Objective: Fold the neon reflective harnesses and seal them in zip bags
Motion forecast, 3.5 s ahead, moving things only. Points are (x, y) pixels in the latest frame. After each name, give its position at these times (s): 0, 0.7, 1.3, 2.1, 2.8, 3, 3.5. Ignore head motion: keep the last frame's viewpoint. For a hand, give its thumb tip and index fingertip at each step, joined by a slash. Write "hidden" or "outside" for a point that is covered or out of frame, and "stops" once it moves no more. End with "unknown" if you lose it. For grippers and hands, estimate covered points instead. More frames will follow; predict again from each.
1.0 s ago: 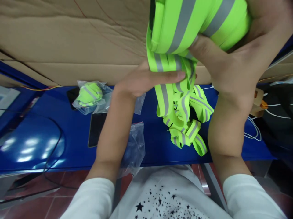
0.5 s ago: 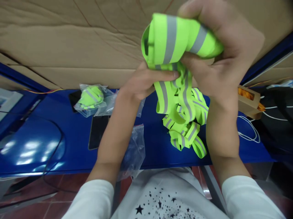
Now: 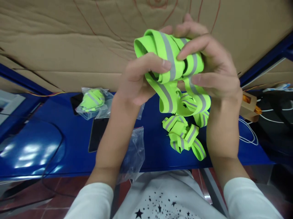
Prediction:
neon reflective harness with black buckles: (172, 66) (173, 62) (174, 58) (178, 49) (169, 79) (171, 76) (182, 60)

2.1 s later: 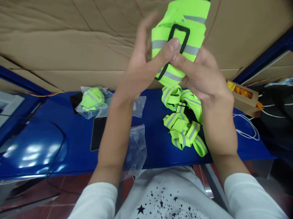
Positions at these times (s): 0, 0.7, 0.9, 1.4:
neon reflective harness with black buckles: (179, 43) (170, 75) (171, 72) (183, 55)
left hand: (182, 47)/(177, 11) (171, 87)/(172, 59) (175, 87)/(176, 69) (190, 74)/(186, 56)
right hand: (167, 57)/(167, 47) (171, 81)/(166, 83) (171, 80)/(169, 78) (179, 72)/(179, 54)

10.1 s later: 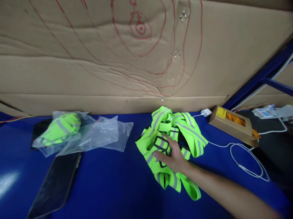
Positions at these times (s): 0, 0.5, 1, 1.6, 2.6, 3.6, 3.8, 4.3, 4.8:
neon reflective harness with black buckles: (153, 149) (152, 150) (164, 145) (159, 148) (161, 149) (147, 156) (147, 151) (147, 156) (159, 151)
clear zip bag with red seal line: hidden hidden (118, 172) (117, 167) (116, 163) (112, 134) (112, 134) (112, 134) (118, 136)
right hand: (153, 153)/(152, 140) (152, 156)/(151, 143) (162, 147)/(163, 139) (155, 148)/(156, 137) (158, 149)/(157, 140) (154, 166)/(151, 144) (155, 159)/(151, 142) (156, 168)/(151, 142) (161, 143)/(158, 133)

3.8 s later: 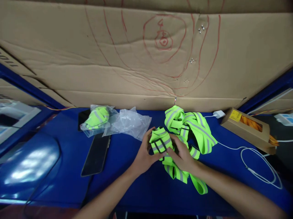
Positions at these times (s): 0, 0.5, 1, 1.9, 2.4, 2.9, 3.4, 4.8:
neon reflective harness with black buckles: (161, 142) (161, 146) (170, 143) (160, 138) (163, 141) (138, 143) (148, 163) (143, 158)
clear zip bag with red seal line: (135, 125) (135, 125) (138, 127) (140, 140) (152, 143) (135, 145) (147, 163) (139, 151)
left hand: (165, 153)/(154, 128) (165, 152)/(153, 134) (142, 141)/(150, 117) (157, 150)/(157, 120) (163, 147)/(168, 124) (162, 145)/(167, 122) (139, 148)/(134, 151) (132, 146)/(135, 148)
right hand: (166, 149)/(164, 135) (168, 155)/(165, 135) (173, 137)/(170, 129) (154, 133)/(154, 124) (159, 138)/(160, 130) (149, 162)/(148, 153) (157, 147)/(153, 141) (163, 149)/(159, 134)

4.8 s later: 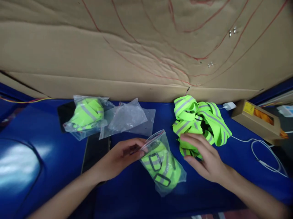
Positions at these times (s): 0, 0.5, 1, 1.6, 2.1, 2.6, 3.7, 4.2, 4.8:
neon reflective harness with black buckles: (161, 166) (165, 172) (152, 170) (145, 171) (146, 169) (147, 169) (155, 182) (157, 183) (157, 184)
clear zip bag with red seal line: (162, 163) (164, 170) (152, 169) (146, 170) (147, 168) (147, 168) (154, 180) (157, 181) (157, 182)
left hand: (145, 152)/(147, 153) (147, 146)/(146, 151) (142, 145)/(142, 149) (139, 142)/(139, 144) (138, 140)/(138, 145) (138, 141)/(140, 145) (151, 160)/(155, 155) (154, 162)/(159, 156) (151, 157)/(156, 160)
right hand: (184, 152)/(179, 135) (170, 145)/(170, 145) (168, 141)/(165, 137) (163, 144)/(166, 145) (165, 146)/(168, 145) (166, 148)/(168, 147) (167, 157)/(170, 155) (166, 159)/(168, 157) (170, 162)/(172, 159)

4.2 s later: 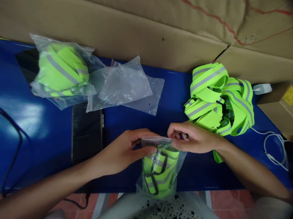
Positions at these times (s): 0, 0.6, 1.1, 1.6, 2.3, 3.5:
neon reflective harness with black buckles: (160, 171) (160, 171) (164, 176) (166, 176) (167, 179) (168, 180)
clear zip bag with red seal line: (161, 168) (160, 169) (164, 173) (166, 175) (167, 178) (168, 177)
left hand: (159, 148)/(164, 141) (155, 141)/(160, 144) (158, 145)/(165, 146) (158, 145)/(168, 145) (159, 149)/(163, 156) (98, 145)/(72, 120)
right hand: (172, 145)/(175, 143) (176, 148)/(179, 146) (176, 151)/(179, 147) (173, 152)/(182, 151) (163, 153)/(168, 155) (164, 153)/(170, 151)

